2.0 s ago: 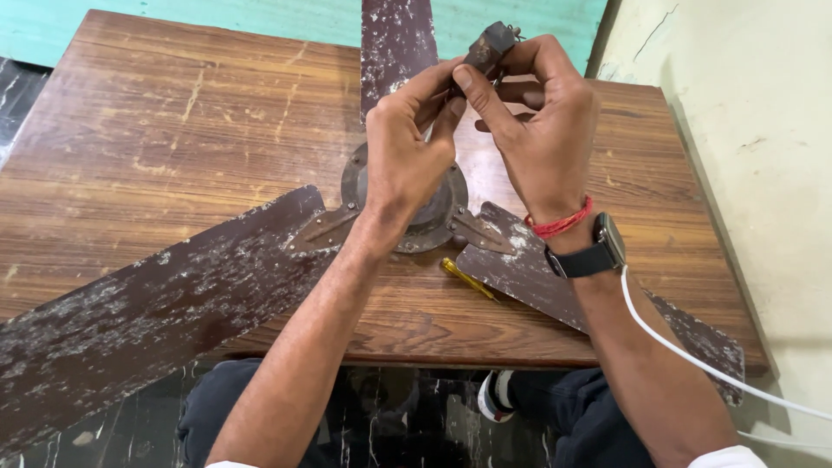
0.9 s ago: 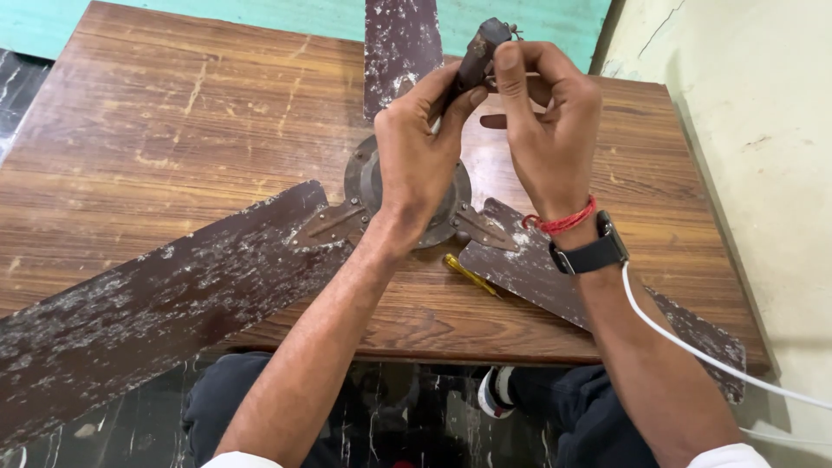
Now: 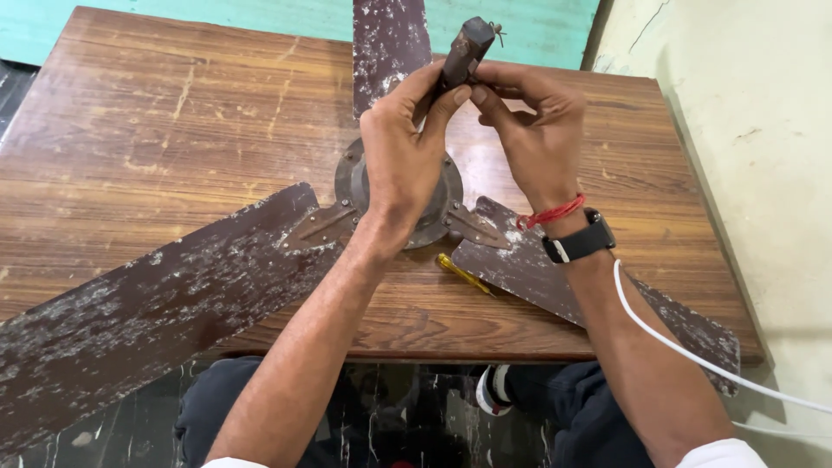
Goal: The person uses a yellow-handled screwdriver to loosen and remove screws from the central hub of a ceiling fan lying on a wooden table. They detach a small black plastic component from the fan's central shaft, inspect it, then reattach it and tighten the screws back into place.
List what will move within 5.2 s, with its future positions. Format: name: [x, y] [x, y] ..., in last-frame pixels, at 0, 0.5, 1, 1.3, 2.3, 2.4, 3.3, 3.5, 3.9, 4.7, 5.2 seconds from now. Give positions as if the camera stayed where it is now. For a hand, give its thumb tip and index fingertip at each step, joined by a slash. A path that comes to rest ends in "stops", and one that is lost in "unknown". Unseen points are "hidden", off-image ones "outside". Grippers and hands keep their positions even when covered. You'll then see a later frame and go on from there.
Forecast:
black shackle bracket with bolt: [469, 45] [472, 46] [474, 43] [472, 43] [474, 43] [472, 45] [468, 52] [467, 51] [458, 61] [457, 66] [456, 74]
left hand: [463, 94]/[460, 62] [466, 95]/[462, 65] [467, 94]/[465, 62] [464, 94]/[467, 65] [466, 90]/[469, 61] [467, 93]/[468, 62] [455, 98]/[441, 79] [451, 97]/[438, 73] [440, 101]/[437, 78] [440, 105]/[438, 85] [430, 107]/[440, 90]
right hand: [473, 91]/[476, 65] [492, 72]/[478, 59] [483, 77]/[486, 49] [486, 79]/[484, 63] [489, 89]/[475, 78] [483, 93]/[476, 77] [471, 99]/[471, 75] [470, 100]/[471, 74] [466, 102]/[465, 82] [462, 109]/[457, 89] [462, 111]/[461, 86]

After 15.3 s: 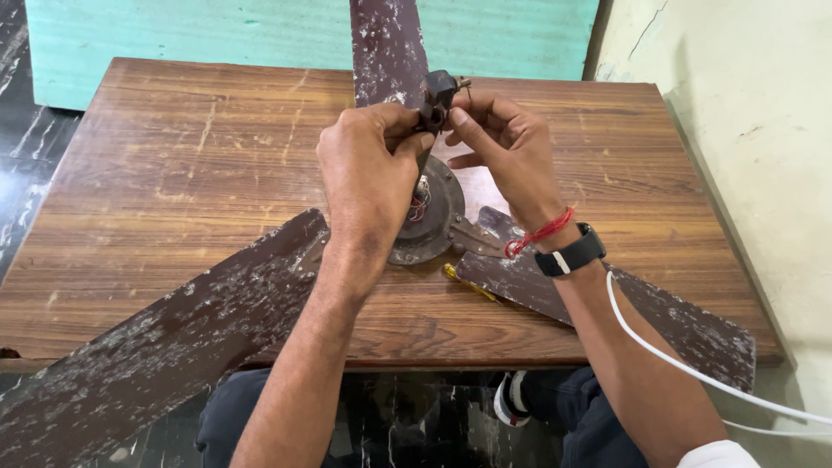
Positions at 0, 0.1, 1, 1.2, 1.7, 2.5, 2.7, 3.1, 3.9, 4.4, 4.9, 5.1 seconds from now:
black shackle bracket with bolt: [439, 90] [440, 90] [439, 90] [439, 91] [439, 88] [431, 90] [428, 91] [432, 100] [442, 109] stops
left hand: [422, 135]/[420, 116] [421, 134]/[419, 115] [421, 134]/[420, 116] [420, 131]/[419, 111] [422, 134]/[416, 114] [405, 134]/[412, 124] [406, 134]/[410, 125] [407, 139]/[408, 131] [416, 144]/[414, 129] [414, 142]/[414, 133] stops

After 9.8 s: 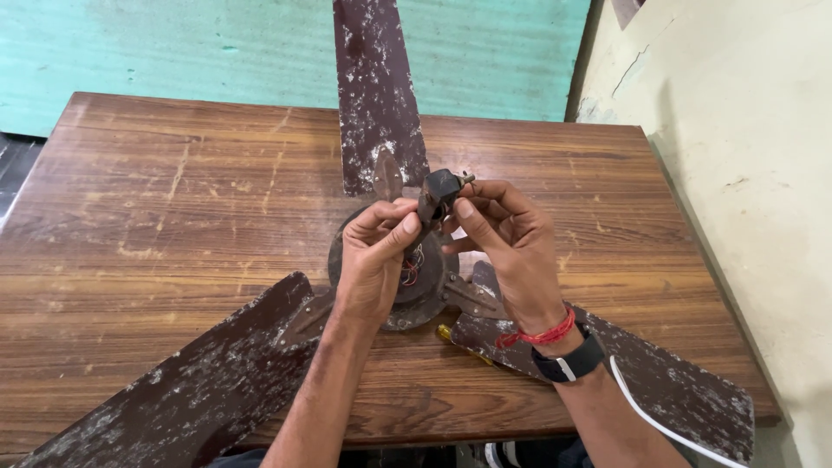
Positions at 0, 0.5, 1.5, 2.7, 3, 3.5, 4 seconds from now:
black shackle bracket with bolt: [441, 190] [441, 191] [438, 199] [519, 145] [510, 212] [506, 250] [511, 250]
right hand: [464, 211]/[456, 195] [479, 202]/[471, 182] [442, 238]/[434, 206] [516, 181]/[510, 169] [511, 229]/[517, 220] [516, 262]/[518, 248] [539, 258]/[544, 246]

